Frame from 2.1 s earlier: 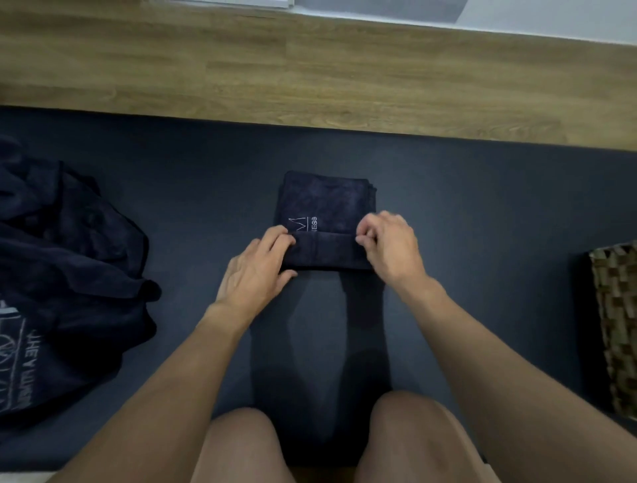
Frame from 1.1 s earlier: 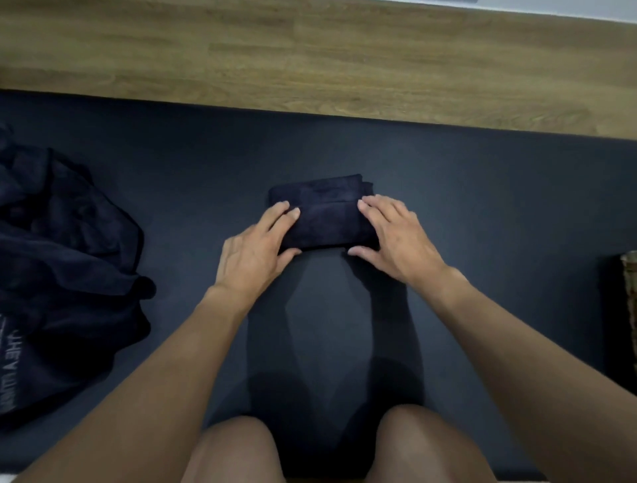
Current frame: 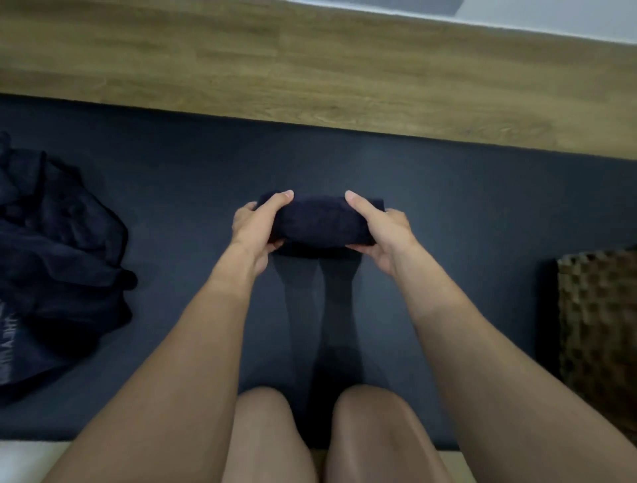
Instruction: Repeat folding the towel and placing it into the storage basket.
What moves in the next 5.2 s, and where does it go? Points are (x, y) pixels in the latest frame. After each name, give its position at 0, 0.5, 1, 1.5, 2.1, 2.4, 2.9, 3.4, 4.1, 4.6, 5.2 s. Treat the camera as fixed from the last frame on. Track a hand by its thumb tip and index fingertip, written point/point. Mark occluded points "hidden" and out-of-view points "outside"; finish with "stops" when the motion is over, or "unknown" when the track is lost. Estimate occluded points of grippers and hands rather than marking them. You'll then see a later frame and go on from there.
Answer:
navy towel with white logo: (320, 221) outside outside outside hidden hidden hidden hidden hidden hidden hidden
navy towel with white logo: (42, 309) (42, 309) (42, 309) (42, 309) (42, 309) (42, 309) (42, 309) outside (12, 323) (36, 305) outside
left hand: (291, 193)/(278, 200) outside outside outside outside (367, 246)/(366, 218) (20, 275)/(11, 257) outside outside outside outside
right hand: (344, 194)/(357, 209) outside outside outside outside (412, 260)/(410, 238) (38, 292)/(51, 279) outside outside (70, 343)/(113, 308) outside

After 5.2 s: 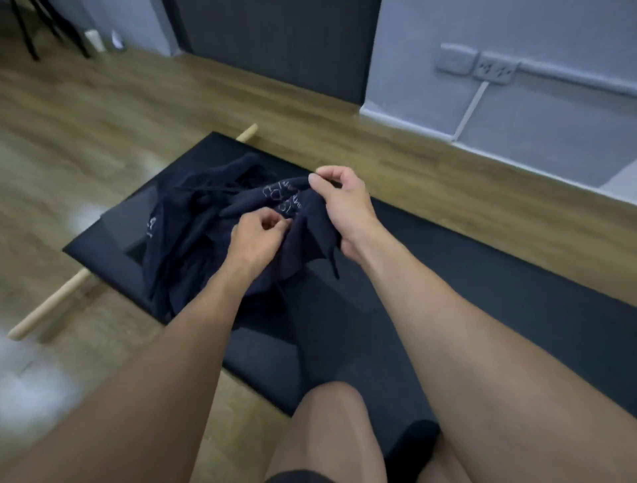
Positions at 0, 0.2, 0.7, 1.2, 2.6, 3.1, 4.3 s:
navy towel with white logo: (291, 224) (363, 178) outside outside (505, 258) outside (449, 337)
left hand: (288, 219)/(288, 227) (388, 131)/(376, 132) outside unknown
right hand: (311, 178)/(314, 177) (422, 52)/(408, 72) unknown

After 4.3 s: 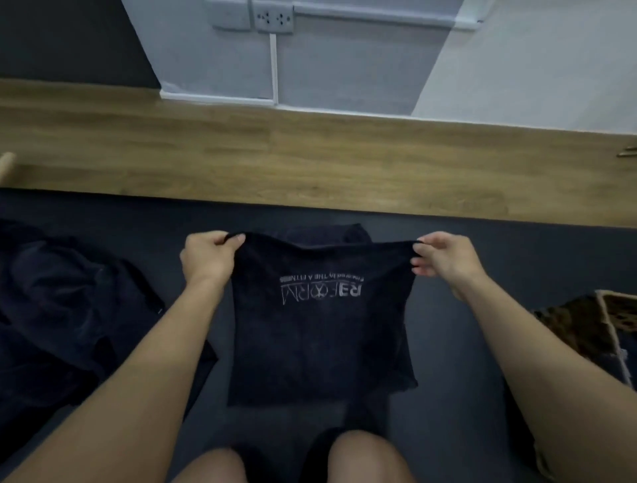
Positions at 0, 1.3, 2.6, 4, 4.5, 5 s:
navy towel with white logo: (322, 319) (315, 308) (278, 368) (337, 238) (337, 337) (331, 312)
left hand: (244, 233)/(243, 237) (246, 349)/(239, 353) (139, 189)/(138, 159) (231, 255)/(236, 248) (254, 313)/(262, 312) (257, 267)/(254, 266)
right hand: (416, 247)/(417, 248) (413, 362)/(411, 363) (381, 363)/(394, 377) (456, 277)/(443, 269) (425, 333)/(418, 326) (399, 273)/(397, 268)

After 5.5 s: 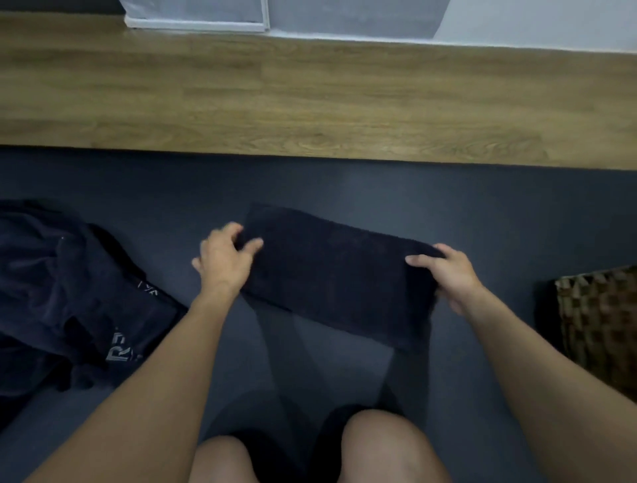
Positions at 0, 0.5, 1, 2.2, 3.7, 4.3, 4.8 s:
navy towel with white logo: (338, 277) (326, 278) (320, 293) (319, 282) (320, 255) (321, 248) (320, 242)
left hand: (258, 241)/(248, 234) (311, 330)/(290, 325) (290, 343)/(285, 335) (280, 367)/(283, 349) (275, 285)/(277, 269) (277, 295)/(274, 260) (282, 281)/(272, 248)
right hand: (407, 260)/(414, 257) (367, 331)/(367, 325) (371, 350)/(363, 328) (365, 338)/(361, 341) (365, 290)/(366, 276) (358, 299)/(361, 269) (363, 254)/(362, 244)

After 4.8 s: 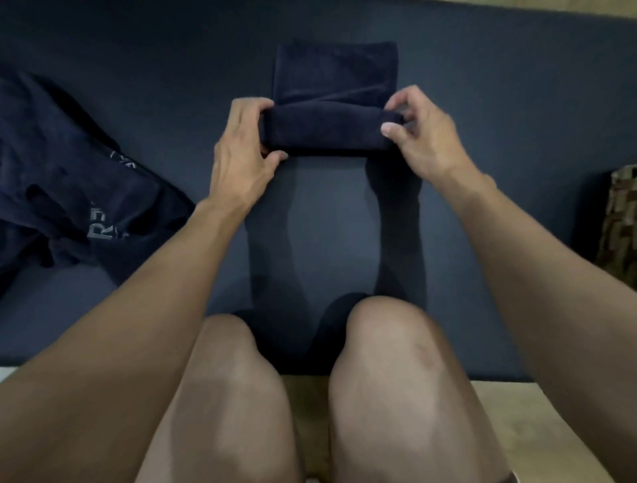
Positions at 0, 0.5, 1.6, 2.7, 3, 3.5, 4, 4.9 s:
navy towel with white logo: (334, 105) (333, 102) (342, 77) outside outside outside outside hidden
navy towel with white logo: (90, 189) (90, 189) (90, 189) (90, 189) (90, 189) (90, 189) (90, 189) (5, 185)
left hand: (286, 156)/(272, 111) (280, 95)/(269, 84) (326, 63)/(302, 56) unknown
right hand: (387, 124)/(388, 111) (373, 107)/(378, 106) (380, 39)/(387, 67) unknown

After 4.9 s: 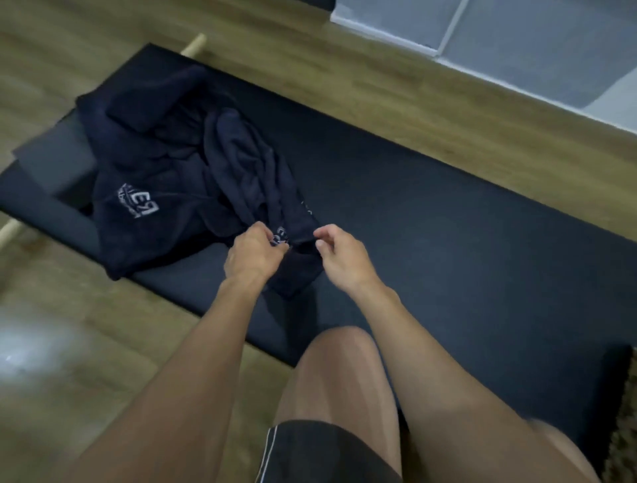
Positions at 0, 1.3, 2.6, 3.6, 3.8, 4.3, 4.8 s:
navy towel with white logo: (261, 199) (632, 161) (574, 204) outside (609, 237) (453, 290) (432, 277)

